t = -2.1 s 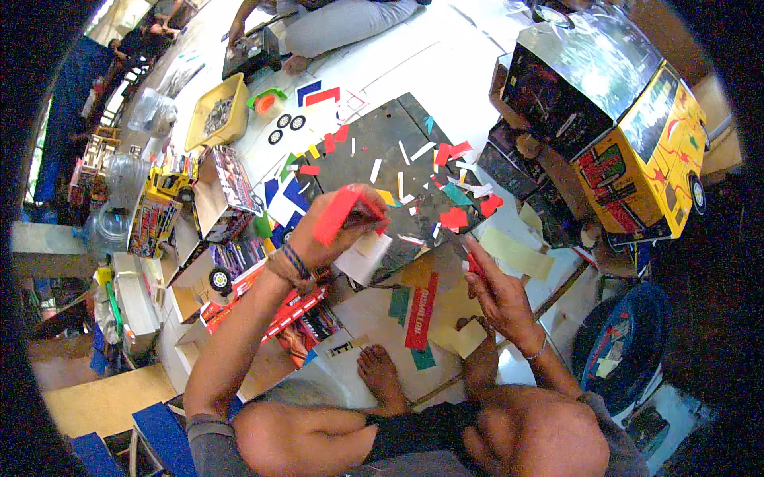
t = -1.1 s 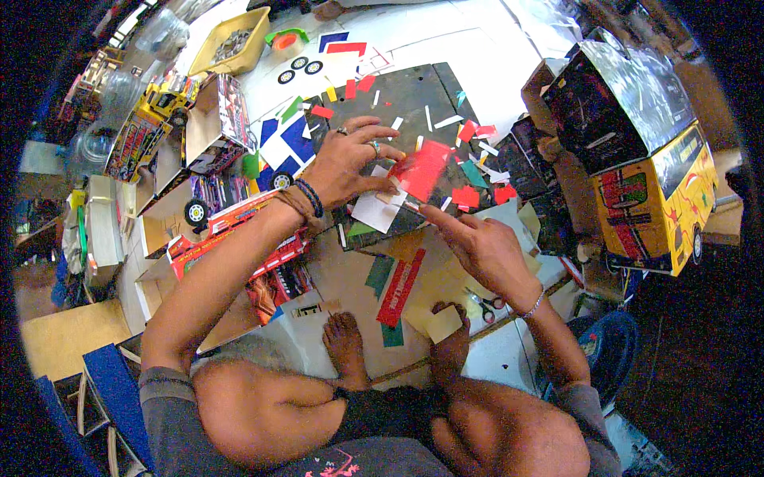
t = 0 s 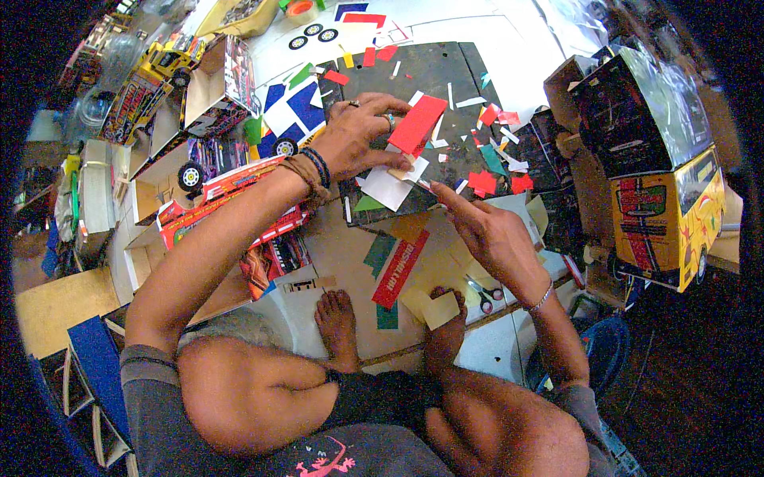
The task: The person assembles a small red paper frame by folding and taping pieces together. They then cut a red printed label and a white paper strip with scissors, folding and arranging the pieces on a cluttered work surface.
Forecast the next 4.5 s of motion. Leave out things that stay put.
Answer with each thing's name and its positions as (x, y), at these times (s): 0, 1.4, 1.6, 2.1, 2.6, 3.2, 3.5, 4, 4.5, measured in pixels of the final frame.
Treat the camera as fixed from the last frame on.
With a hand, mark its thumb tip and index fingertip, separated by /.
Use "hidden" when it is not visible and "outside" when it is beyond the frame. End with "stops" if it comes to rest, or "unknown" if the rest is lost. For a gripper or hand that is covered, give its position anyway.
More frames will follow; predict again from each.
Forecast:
red U-shaped frame with sticker paper: (415, 131) (427, 129) (423, 131) (434, 101) outside (228, 70) (294, 100) (549, 29) (598, 38)
red utility knife: (434, 190) (442, 196) (443, 196) (465, 186) (494, 173) stops
left hand: (408, 166)/(406, 135) (409, 169)/(408, 137) (409, 170)/(404, 141) (392, 91)/(398, 79) outside outside (418, 56)/(419, 28) (406, 19)/(434, 8) (441, 49)/(455, 38)
right hand: (459, 221)/(437, 184) (474, 235)/(453, 194) (474, 233)/(455, 198) (458, 160)/(452, 133) (578, 11)/(503, 23) (426, 41)/(411, 74) (435, 83)/(448, 98) (520, 29)/(486, 43) (521, 40)/(481, 64)

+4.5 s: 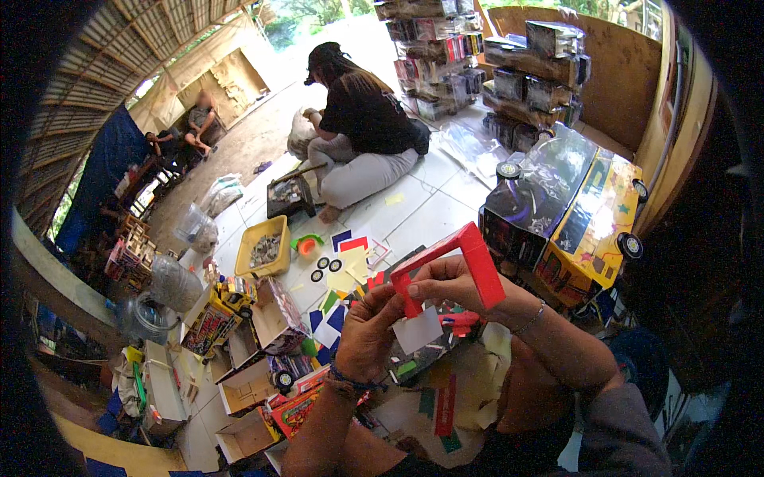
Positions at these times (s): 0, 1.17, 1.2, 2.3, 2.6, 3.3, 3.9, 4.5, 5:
red U-shaped frame with sticker paper: (446, 247) (377, 261) (374, 264) (418, 278) (387, 307) (372, 314) (398, 314) (377, 301) (351, 304)
red utility knife: (457, 320) (457, 320) (457, 320) (457, 320) (457, 320) (457, 320) (457, 320) (457, 320) (440, 321)
left hand: (396, 298)/(400, 286) (385, 290)/(387, 287) (382, 289)/(384, 285) (378, 289)/(394, 283) (393, 290)/(395, 279) (391, 284)/(386, 277) (388, 300)/(388, 274) (375, 295)/(370, 279) (338, 302)/(341, 289)
right hand: (414, 286)/(412, 293) (407, 296)/(401, 285) (411, 291)/(404, 279) (409, 298)/(410, 283) (403, 303)/(403, 277) (404, 294)/(402, 274) (419, 301)/(408, 281) (425, 257)/(423, 253) (459, 315)/(459, 300)

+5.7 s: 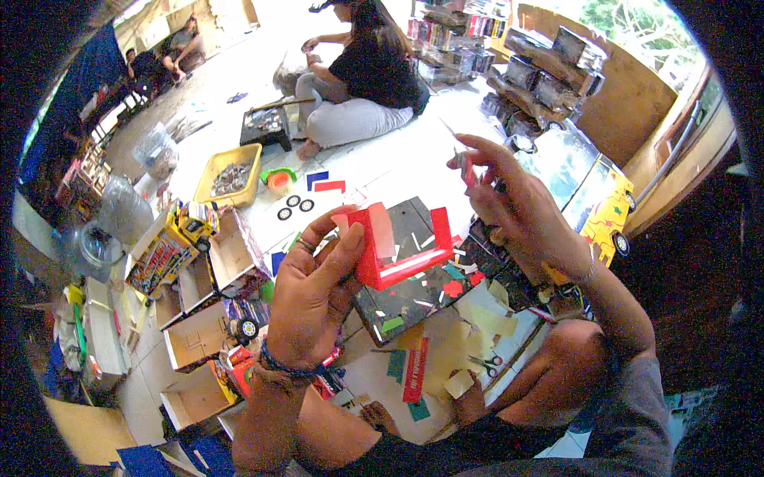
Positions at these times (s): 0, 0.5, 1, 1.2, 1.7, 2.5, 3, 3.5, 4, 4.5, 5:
red U-shaped frame with sticker paper: (394, 265) (386, 251) (385, 249) (386, 250) (383, 251) (386, 254) stops
red utility knife: (464, 165) (442, 203) (436, 197) (438, 192) (438, 184) (423, 191) (427, 190) stops
left hand: (347, 236)/(344, 215) (358, 241)/(347, 215) (356, 247)/(346, 219) (355, 246)/(347, 219) (356, 243)/(346, 217) (367, 247)/(349, 215) (373, 248)/(354, 215) (371, 244)/(352, 213) (375, 242)/(356, 215) (377, 243)/(351, 211) (384, 245)/(349, 209)
right hand: (474, 197)/(466, 172) (450, 259)/(411, 214) (443, 263)/(406, 226) (447, 255)/(399, 217) (438, 255)/(399, 221) (437, 256)/(405, 237) (437, 254)/(402, 228) (436, 253)/(405, 229) (438, 248)/(408, 227) (436, 254)/(408, 233) (438, 252)/(406, 227)

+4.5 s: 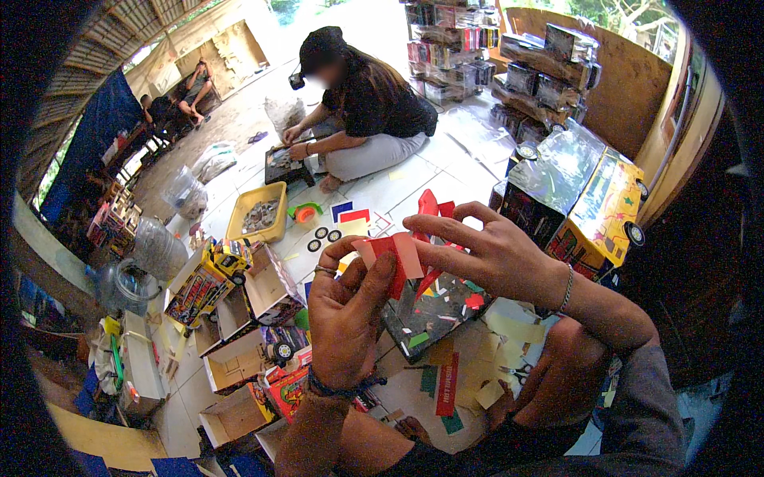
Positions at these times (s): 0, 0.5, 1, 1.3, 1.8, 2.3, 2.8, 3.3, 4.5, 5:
red U-shaped frame with sticker paper: (396, 267) (399, 270) (399, 268) (403, 271) (410, 275) (408, 274) (410, 276) (416, 278) (417, 283) (414, 288)
red utility knife: (426, 213) (425, 211) (427, 209) (429, 205) (431, 202) (429, 208) (432, 206) (432, 203) (434, 227) (432, 227)
left hand: (383, 263)/(361, 238) (388, 264)/(359, 237) (385, 263)/(359, 236) (385, 263)/(361, 237) (387, 262)/(368, 239) (382, 259)/(365, 238) (386, 262)/(368, 240) (387, 264)/(367, 239) (392, 263)/(375, 243) (386, 258)/(391, 239)
right hand: (443, 269)/(413, 253) (444, 267)/(411, 247) (443, 266)/(408, 240) (444, 261)/(405, 233) (446, 252)/(406, 225) (448, 264)/(408, 238) (447, 255)/(406, 227) (449, 249)/(407, 218) (452, 237)/(416, 203) (451, 237)/(415, 207)

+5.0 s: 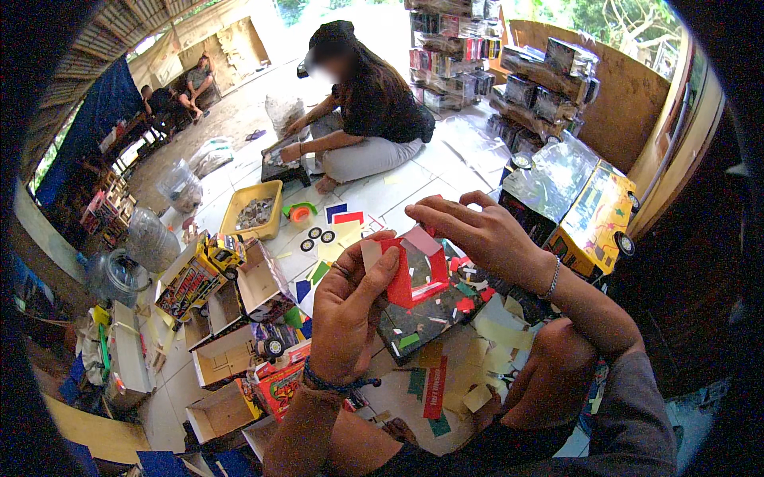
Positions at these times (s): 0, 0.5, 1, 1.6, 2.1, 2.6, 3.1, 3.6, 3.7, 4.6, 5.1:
red U-shaped frame with sticker paper: (411, 284) (406, 280) (390, 263) (409, 275) (417, 294) (419, 281) (430, 266) (378, 251) (363, 249) (362, 240) (385, 237)
red utility knife: (429, 228) (436, 220) (470, 189) (473, 251) (447, 266) (436, 251) (493, 179) (436, 280) (432, 288) (430, 317) (424, 288)
left hand: (385, 254)/(390, 236) (386, 259)/(389, 240) (391, 269)/(383, 244) (412, 280)/(401, 257) (403, 277)/(398, 255) (397, 260)/(394, 251) (372, 254)/(377, 237) (310, 244)/(317, 218) (305, 241)/(313, 222) (330, 229)/(334, 217) (334, 236)/(337, 228)
right hand: (446, 239)/(414, 207) (454, 238)/(418, 202) (472, 182)/(450, 175) (454, 271)/(444, 233) (442, 279)/(434, 245) (432, 270)/(427, 233) (471, 187)/(474, 183) (438, 284)/(435, 275) (435, 291)/(431, 282) (443, 316)/(418, 307) (430, 290)/(418, 279)

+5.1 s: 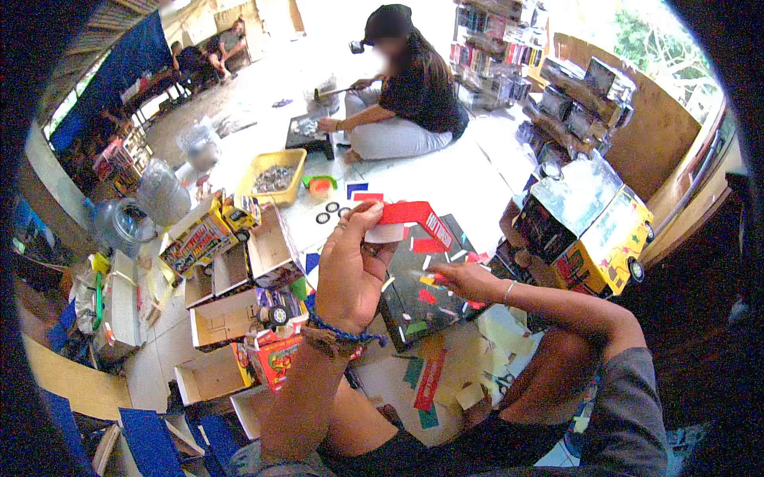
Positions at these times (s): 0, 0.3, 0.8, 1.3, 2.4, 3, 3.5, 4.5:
red U-shaped frame with sticker paper: (420, 218) (421, 228) (430, 232) (437, 232) (386, 206) (380, 203) (385, 203) (374, 199)
red utility knife: (437, 278) (489, 204) (480, 228) (484, 223) (484, 211) (472, 252) (480, 253) (480, 249)
left hand: (370, 209)/(372, 201) (387, 218)/(380, 212) (389, 210)/(401, 210) (414, 219)/(409, 203) (410, 236)/(396, 210) (409, 241)/(396, 207) (415, 238)/(401, 201) (411, 229)/(393, 196)
right hand: (443, 281)/(433, 268) (467, 211)/(469, 219) (454, 254)/(446, 238) (459, 251)/(453, 235) (491, 228)/(475, 213) (470, 276)/(452, 213) (480, 270)/(459, 216) (482, 263)/(457, 224)

